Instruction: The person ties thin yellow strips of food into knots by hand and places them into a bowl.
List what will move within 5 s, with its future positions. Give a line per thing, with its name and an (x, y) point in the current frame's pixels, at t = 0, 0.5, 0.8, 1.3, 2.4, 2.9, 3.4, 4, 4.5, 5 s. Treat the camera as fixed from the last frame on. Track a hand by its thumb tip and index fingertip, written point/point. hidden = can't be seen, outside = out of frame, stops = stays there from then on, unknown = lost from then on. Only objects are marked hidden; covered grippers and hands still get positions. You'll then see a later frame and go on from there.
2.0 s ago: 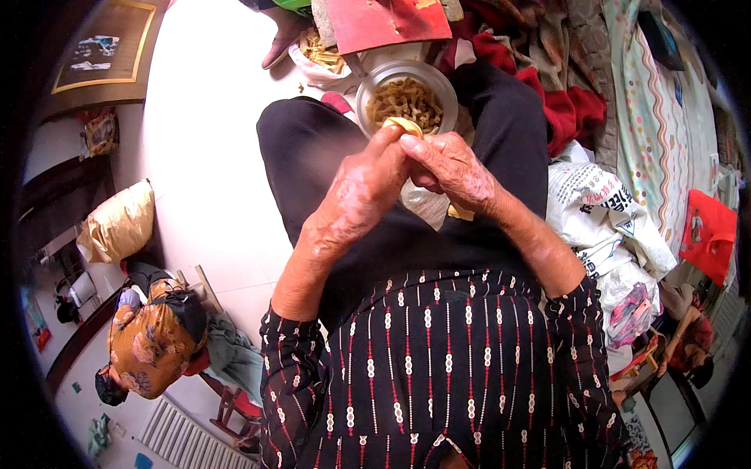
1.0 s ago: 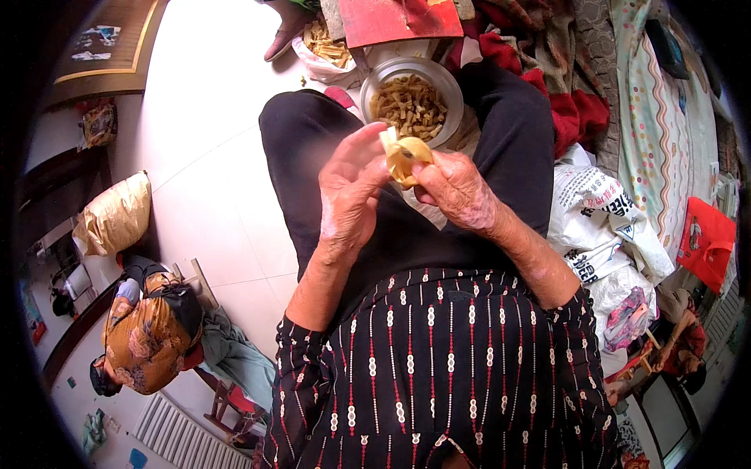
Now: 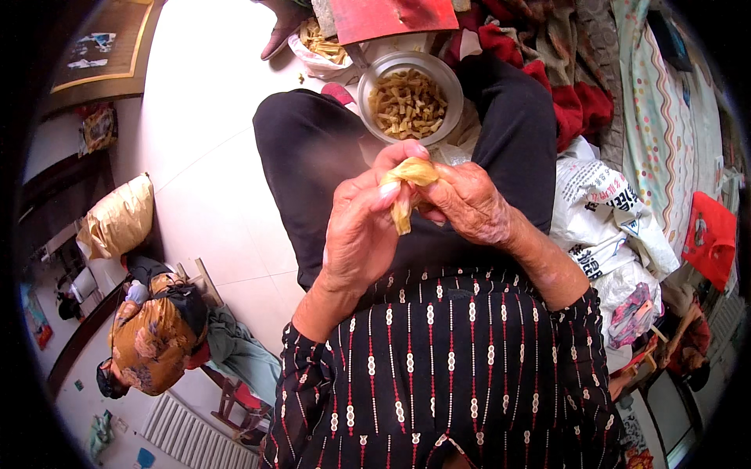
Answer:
long thin yellow food strip: (412, 175) (420, 173) (422, 187) (417, 214) (442, 187) (434, 253) (406, 103) (411, 4) outside (441, 43)
left hand: (389, 188)/(420, 178) (407, 178)/(419, 171) (405, 188)/(427, 187) (392, 223)/(405, 234) (402, 207)/(421, 173) (379, 270)/(377, 267) (341, 115)/(344, 118) (371, 5)/(369, 15) outside/(379, 9) (377, 60)/(371, 50)
right hand: (422, 204)/(412, 187) (428, 180)/(433, 162) (434, 201)/(439, 174) (463, 214)/(462, 201) (461, 187)/(466, 197) (468, 249)/(467, 245) (439, 103)/(441, 109) (438, 1)/(432, 14) outside/(438, 13) (463, 46)/(469, 68)

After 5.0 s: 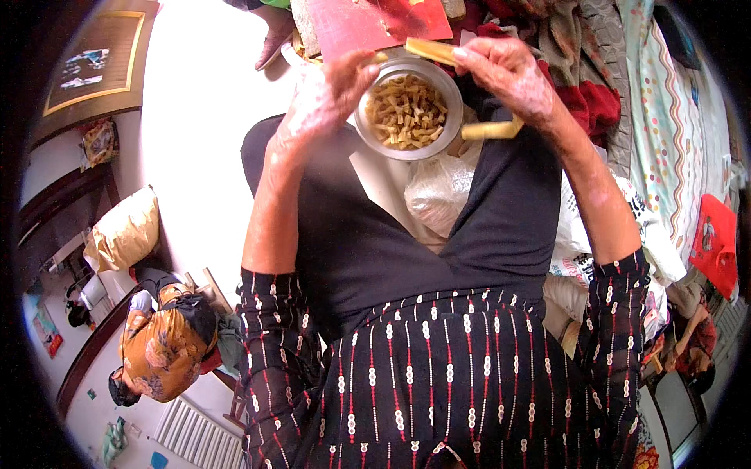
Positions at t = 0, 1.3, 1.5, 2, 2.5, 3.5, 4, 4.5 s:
long thin yellow food strip: (437, 52) (389, 201) (405, 212) (363, 200) (401, 155) (423, 175) (421, 174) (415, 182)
left hand: (372, 71)/(366, 59) (352, 208)/(360, 179) (391, 227)/(393, 203) (285, 210)/(287, 241) (389, 183)/(410, 153) (416, 210)/(417, 202) (389, 201)/(385, 188) (392, 191)/(394, 170)
right hand: (460, 56)/(467, 77) (410, 204)/(426, 212) (408, 213)/(424, 217) (407, 203)/(417, 210) (412, 184)/(418, 193) (427, 184)/(424, 213) (425, 178)/(417, 194) (420, 194)/(416, 201)

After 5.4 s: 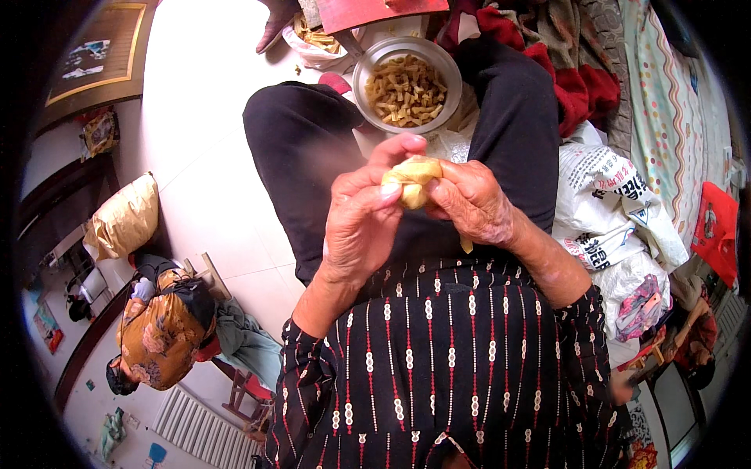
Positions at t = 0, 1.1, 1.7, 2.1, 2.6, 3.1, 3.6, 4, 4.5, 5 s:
long thin yellow food strip: (414, 177) (429, 196) (424, 193) (444, 202) (436, 218) (430, 206) (443, 208) (427, 263) (377, 190) (372, 153)
left hand: (392, 191)/(411, 189) (401, 203)/(412, 206) (419, 228)/(417, 164) (453, 219)/(447, 198) (401, 221)/(392, 225) (359, 175)/(398, 204) (429, 227)/(430, 207) (398, 280)/(380, 276) (287, 200)/(289, 231) (263, 186)/(278, 211)
right hand: (424, 185)/(407, 180) (467, 204)/(470, 186) (467, 204)/(469, 192) (476, 210)/(477, 201) (486, 226)/(483, 217) (479, 208)/(477, 208) (477, 210)/(473, 208) (466, 263)/(466, 256) (453, 192)/(456, 196) (467, 153)/(466, 171)

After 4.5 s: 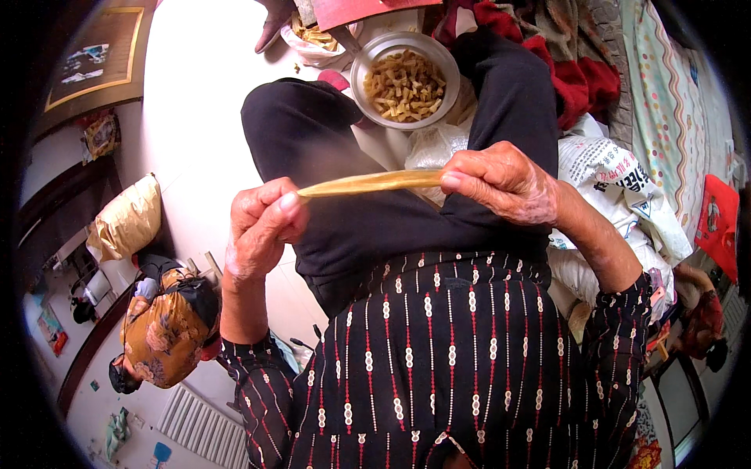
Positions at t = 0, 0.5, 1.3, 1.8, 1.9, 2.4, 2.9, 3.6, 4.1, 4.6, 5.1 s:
long thin yellow food strip: (373, 182) (368, 146) (435, 133) (426, 174) (420, 181) (362, 138) (412, 126) (430, 130) (414, 156) (417, 163) (414, 164)
left hand: (284, 193)/(286, 224) (260, 179)/(275, 204) (430, 206)/(428, 180) (382, 177)/(382, 170) (382, 189)/(374, 186) (282, 135)/(307, 160) (408, 157)/(426, 134) (409, 161)/(403, 150) (398, 151)/(400, 144) (406, 159)/(410, 145) (402, 171)/(415, 156)
right hand: (450, 182)/(454, 187) (464, 144)/(464, 163) (453, 165)/(446, 182) (471, 182)/(473, 197) (465, 184)/(469, 197) (410, 159)/(417, 173) (424, 153)/(416, 162) (435, 139)/(416, 147) (417, 174)/(426, 176) (417, 178)/(421, 181) (421, 180)/(415, 184)

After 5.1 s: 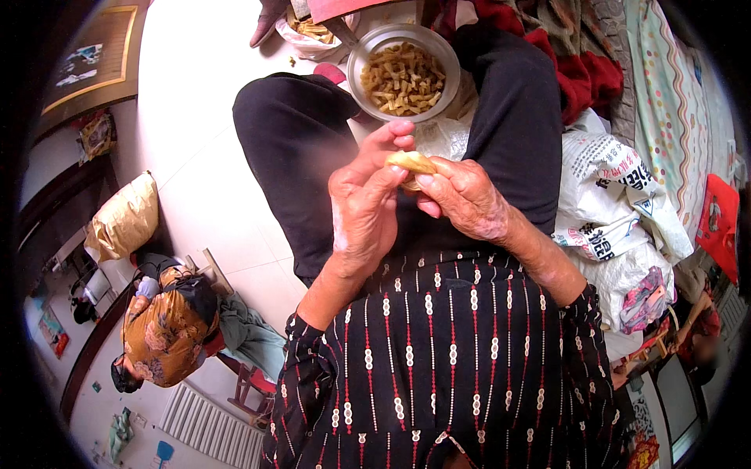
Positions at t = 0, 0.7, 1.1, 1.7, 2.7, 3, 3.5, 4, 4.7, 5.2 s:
long thin yellow food strip: (412, 163) (419, 165) (435, 182) (423, 213) (443, 260) (377, 148) outside outside outside outside
left hand: (399, 170)/(413, 155) (412, 163)/(424, 161) (418, 181)/(435, 193) (387, 221)/(391, 236) (412, 273)/(401, 267) (339, 162)/(335, 161) outside outside outside/(373, 3) (389, 2)/(390, 21)
right hand: (419, 179)/(413, 183) (437, 173)/(440, 160) (453, 196)/(456, 170) (472, 214)/(470, 198) (473, 258)/(474, 250) (424, 159)/(430, 152) outside outside outside/(443, 8) outside/(431, 17)

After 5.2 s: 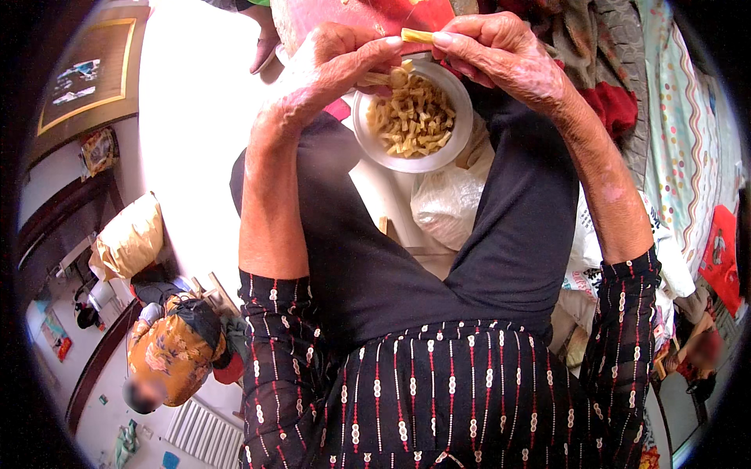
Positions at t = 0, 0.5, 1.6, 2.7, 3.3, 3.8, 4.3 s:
long thin yellow food strip: (419, 36) (419, 25) (403, 14) outside (439, 66) hidden hidden
left hand: (395, 44)/(394, 61) (402, 60)/(409, 68) (366, 3)/(372, 13) outside/(375, 2) outside (242, 33)/(230, 20) outside
right hand: (438, 38)/(439, 60) (445, 28)/(421, 32) (440, 10)/(427, 33) outside/(423, 9) (452, 68)/(462, 72) (471, 113)/(470, 92) (553, 187)/(553, 177)

